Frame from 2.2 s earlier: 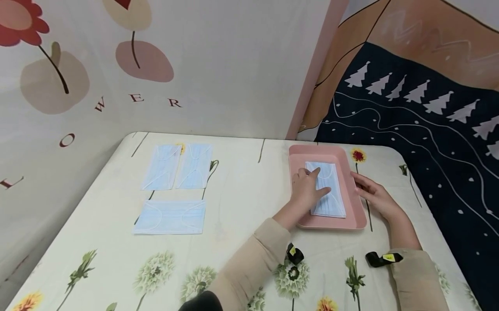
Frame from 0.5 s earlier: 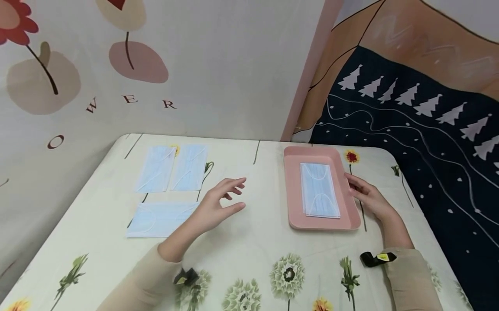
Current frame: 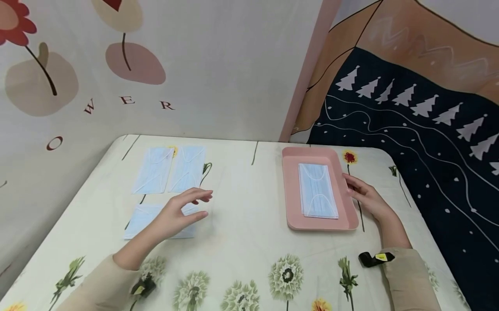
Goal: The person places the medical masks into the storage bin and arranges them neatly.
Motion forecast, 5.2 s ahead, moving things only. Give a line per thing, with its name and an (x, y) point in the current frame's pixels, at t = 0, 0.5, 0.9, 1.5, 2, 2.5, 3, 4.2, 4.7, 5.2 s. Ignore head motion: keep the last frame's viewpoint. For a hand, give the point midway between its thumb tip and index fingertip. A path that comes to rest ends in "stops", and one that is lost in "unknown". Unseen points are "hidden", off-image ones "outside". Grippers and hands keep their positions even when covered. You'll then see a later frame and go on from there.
light blue medical mask: (161, 221) (161, 221) (161, 221) (165, 222) (164, 222) (164, 222) (163, 225) (204, 207) (231, 192) (255, 178)
left hand: (203, 203) (181, 209) (167, 208) (166, 214) (167, 215) (168, 213) (164, 216) (199, 193) (222, 179) (243, 169)

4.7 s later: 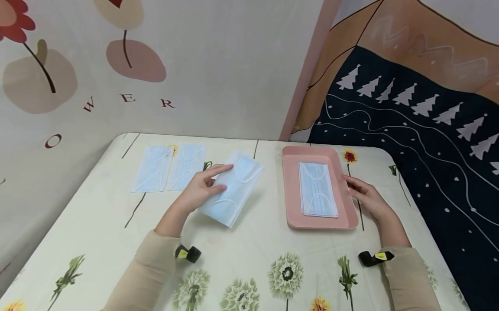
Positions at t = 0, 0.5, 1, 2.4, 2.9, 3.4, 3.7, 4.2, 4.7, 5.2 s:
light blue medical mask: (232, 190) (255, 176) (276, 172) (318, 182) (321, 185) (322, 187) stops
left hand: (222, 178) (243, 167) (264, 165) (308, 171) (313, 177) (313, 182) (310, 184) (309, 187) (312, 179) (289, 174)

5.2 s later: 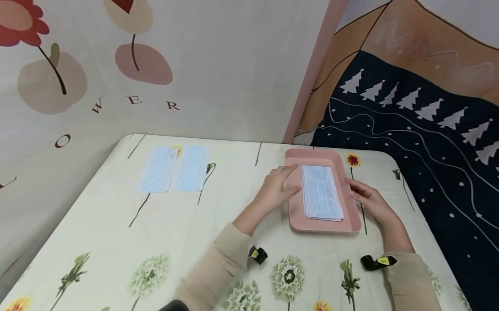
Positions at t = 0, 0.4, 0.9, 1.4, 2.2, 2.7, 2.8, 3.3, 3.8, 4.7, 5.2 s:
left hand: (292, 176) (262, 172) (212, 170) (164, 164) (142, 162) (141, 164) (141, 164) (144, 166) (145, 166) (138, 165) (135, 161)

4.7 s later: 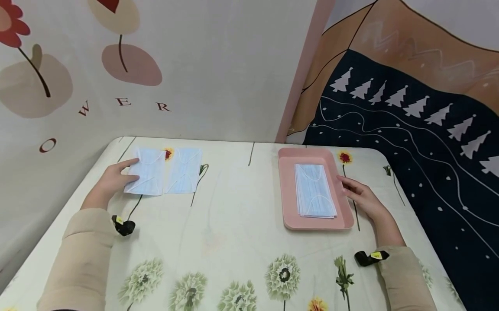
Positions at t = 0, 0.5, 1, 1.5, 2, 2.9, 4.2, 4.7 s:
light blue medical mask: (146, 171) (143, 168) (157, 160) (188, 161) (219, 165) (274, 171) (316, 183) (316, 187)
left hand: (129, 167) (125, 164) (139, 159) (170, 159) (203, 163) (258, 169) (302, 178) (300, 182)

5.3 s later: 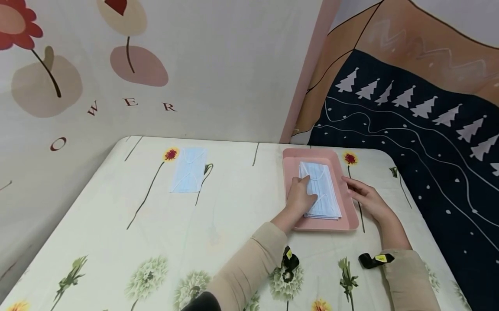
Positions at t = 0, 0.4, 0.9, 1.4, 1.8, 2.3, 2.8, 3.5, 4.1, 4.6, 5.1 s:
left hand: (306, 186) (307, 185) (304, 181) (282, 176) (257, 175) (222, 172) (194, 170) (170, 163) (169, 162) (171, 165) (173, 167)

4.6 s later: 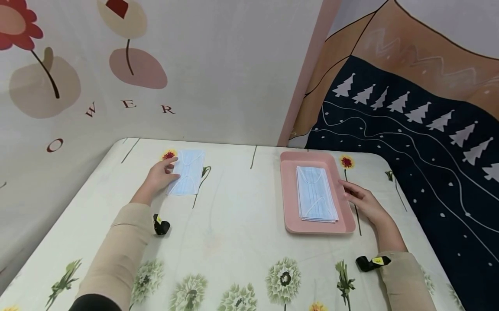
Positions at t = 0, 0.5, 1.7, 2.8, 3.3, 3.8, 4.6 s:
light blue medical mask: (186, 173) (186, 172) (184, 166) (217, 164) (247, 167) (279, 173) (312, 185)
left hand: (169, 167) (171, 169) (167, 162) (202, 159) (233, 162) (265, 166) (300, 177)

